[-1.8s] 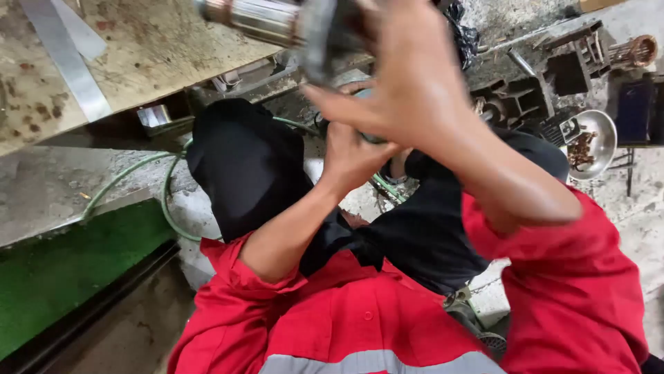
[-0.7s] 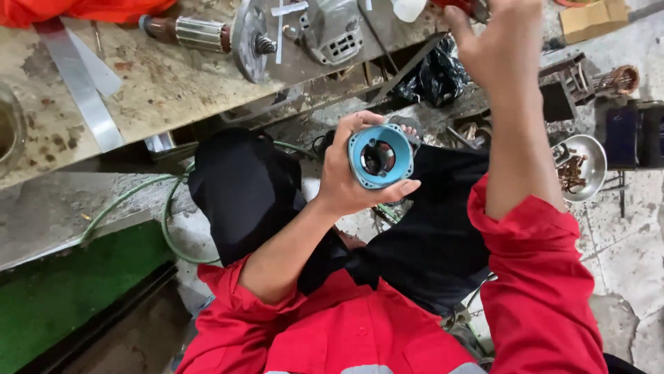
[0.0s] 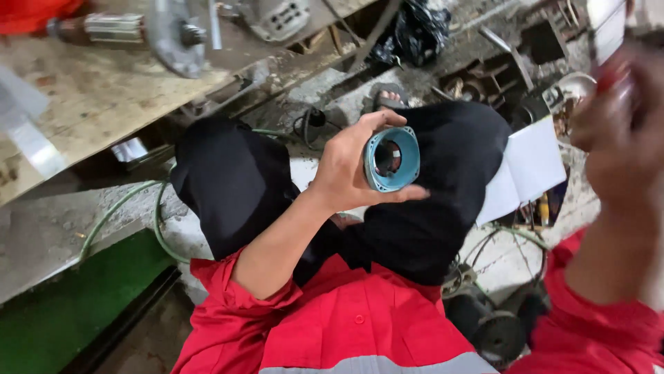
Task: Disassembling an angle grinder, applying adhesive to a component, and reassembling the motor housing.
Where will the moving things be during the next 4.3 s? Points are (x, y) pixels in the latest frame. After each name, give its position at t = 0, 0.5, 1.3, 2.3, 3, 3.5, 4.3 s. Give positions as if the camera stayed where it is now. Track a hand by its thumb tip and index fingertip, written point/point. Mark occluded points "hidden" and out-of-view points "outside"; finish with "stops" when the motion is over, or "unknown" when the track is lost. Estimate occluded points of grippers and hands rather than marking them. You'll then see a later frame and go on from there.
blue grinder motor housing: (391, 159) (412, 166) (413, 174) (336, 122) (317, 133) (343, 137) (378, 159)
armature with gray bearing plate: (147, 31) (147, 31) (147, 31) (147, 31) (147, 32) (397, 119) (421, 167)
red-handled screwdriver: (614, 81) (490, 184) (496, 186) hidden outside hidden hidden
left hand: (420, 196)/(400, 123) (433, 187)/(429, 135) (425, 190)/(432, 148) (378, 148)/(323, 82) (350, 137)/(296, 89) (374, 157)/(331, 93) (407, 189)/(383, 110)
right hand: (617, 83)/(598, 80) (514, 204)/(501, 168) (510, 183)/(478, 177) unknown

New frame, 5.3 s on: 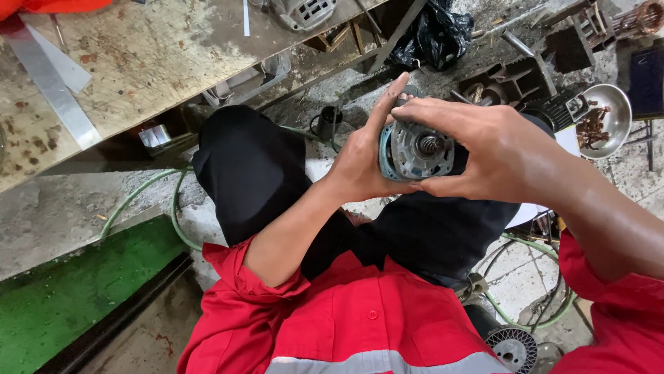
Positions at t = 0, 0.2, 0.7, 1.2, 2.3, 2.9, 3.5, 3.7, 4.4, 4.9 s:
blue grinder motor housing: (389, 154) (391, 154) (390, 151) (391, 140) (441, 119) (465, 125) (444, 132) (437, 138) (423, 142) (395, 131)
armature with gray bearing plate: (422, 149) (425, 147) (425, 142) (422, 128) (458, 9) (482, 30) (450, 47) (440, 60) (415, 71) (424, 112)
left hand: (428, 185)/(400, 81) (431, 185)/(401, 80) (430, 182)/(398, 74) (431, 179)/(394, 56) (498, 29)/(456, 11) (512, 17)/(467, 15) (477, 55)/(447, 36) (471, 70)/(439, 45) (438, 81)/(417, 46) (455, 134)/(424, 75)
right hand: (424, 189)/(398, 112) (426, 190)/(401, 110) (425, 188)/(402, 103) (418, 167)/(405, 84) (499, 67)/outside (531, 88)/(522, 21) (499, 100)/(470, 47) (490, 108)/(457, 65) (469, 117)/(441, 81) (458, 102)/(429, 101)

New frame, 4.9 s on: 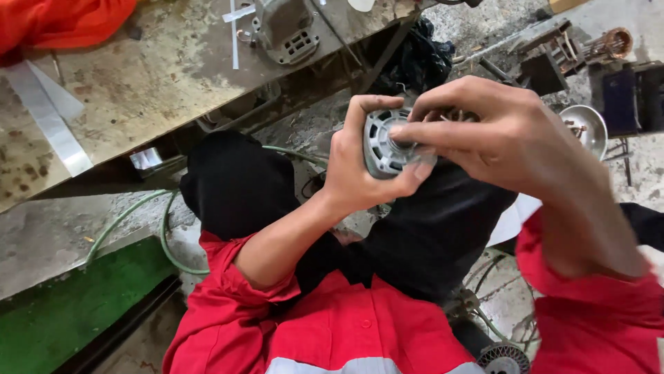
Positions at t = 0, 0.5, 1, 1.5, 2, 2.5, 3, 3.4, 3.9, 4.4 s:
blue grinder motor housing: (370, 158) (372, 165) (369, 169) (370, 168) (371, 169) (372, 171) (384, 174) (413, 204) (410, 215) (405, 203)
armature with gray bearing plate: (395, 141) (401, 157) (399, 160) (396, 159) (397, 160) (402, 160) (416, 167) (439, 204) (429, 212) (422, 205)
left hand: (424, 161)/(395, 107) (431, 186)/(401, 115) (428, 192)/(396, 116) (428, 192)/(397, 117) (430, 193)/(401, 117) (428, 196)/(403, 120) (440, 202)/(419, 126) (456, 230)/(444, 168) (447, 235)/(446, 179) (444, 224)/(442, 168)
right hand: (426, 131)/(399, 131) (430, 163)/(402, 150) (421, 164)/(402, 152) (428, 162)/(404, 154) (424, 167)/(414, 153) (398, 178)/(438, 151) (429, 177)/(435, 155) (469, 236)/(436, 184) (446, 213)/(418, 199) (451, 207)/(417, 185)

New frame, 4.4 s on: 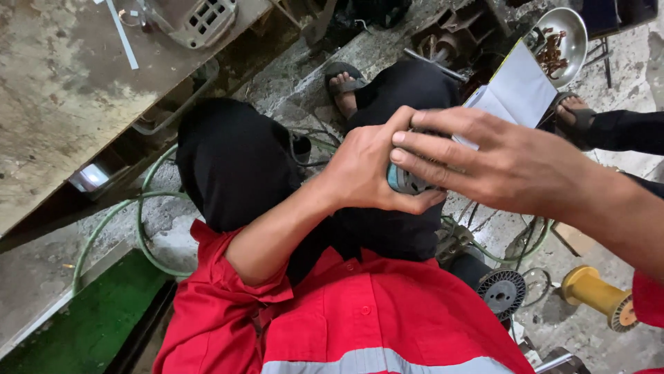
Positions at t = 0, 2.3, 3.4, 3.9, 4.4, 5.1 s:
blue grinder motor housing: (393, 178) (351, 133) (369, 153) (344, 158) (321, 176) (346, 163)
armature with gray bearing plate: (413, 177) (383, 120) (397, 139) (330, 104) (315, 116) (378, 150)
metal hammer: hidden outside (476, 114) hidden hidden hidden
left hand: (441, 194)/(429, 128) (408, 152)/(386, 81) (424, 173)/(402, 100) (338, 118)/(350, 76) (348, 157)/(325, 73) (405, 187)/(383, 119)
right hand: (445, 170)/(404, 156) outside (504, 148)/(483, 148) unknown

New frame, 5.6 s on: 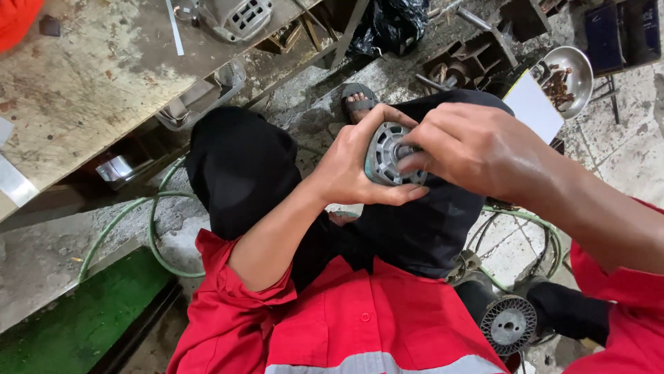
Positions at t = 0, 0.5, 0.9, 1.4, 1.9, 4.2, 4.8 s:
blue grinder motor housing: (370, 166) (365, 167) (364, 170) (359, 161) (367, 195) (336, 170) (308, 184)
armature with gray bearing plate: (396, 154) (390, 153) (388, 155) (382, 142) (400, 185) (317, 120) (315, 130)
metal hammer: hidden hidden hidden hidden hidden (422, 117) (435, 42)
left hand: (421, 190)/(410, 128) (417, 192)/(405, 128) (415, 187)/(403, 126) (409, 175)/(390, 110) (404, 231)/(403, 86) (320, 137)/(322, 92) (327, 142)/(313, 93)
right hand: (401, 165)/(414, 143) (424, 156)/(396, 147) (397, 163)/(409, 141) (374, 155)/(418, 132) (414, 232)/(369, 159) (420, 137)/(426, 147) unknown

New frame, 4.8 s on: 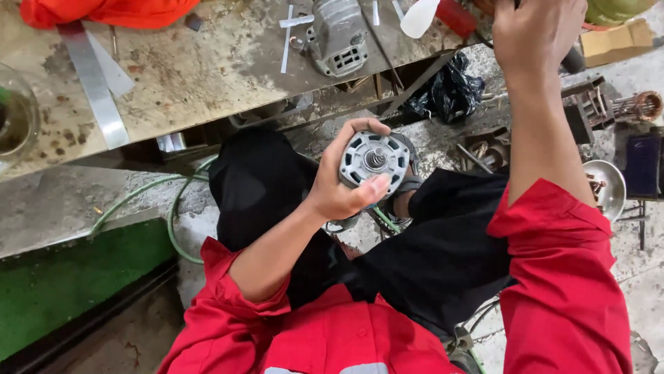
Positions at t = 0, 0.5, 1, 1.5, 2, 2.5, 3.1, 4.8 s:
blue grinder motor housing: (353, 206) (362, 179) (372, 191) (375, 193) (374, 205) (367, 229) (383, 237) (365, 191)
armature with gray bearing plate: (375, 162) (386, 164) (393, 179) (394, 181) (405, 201) (389, 196) (416, 208) (361, 145)
metal hammer: (498, 123) (542, 45) (542, 45) (542, 45) (542, 45) (542, 45) (542, 45) (511, 138)
left hand: (383, 175)/(383, 132) (400, 184)/(398, 137) (408, 200)/(406, 155) (417, 207)/(411, 153) (414, 225)/(428, 171) (410, 203)/(419, 172) (402, 220)/(433, 147) (363, 152)/(379, 122)

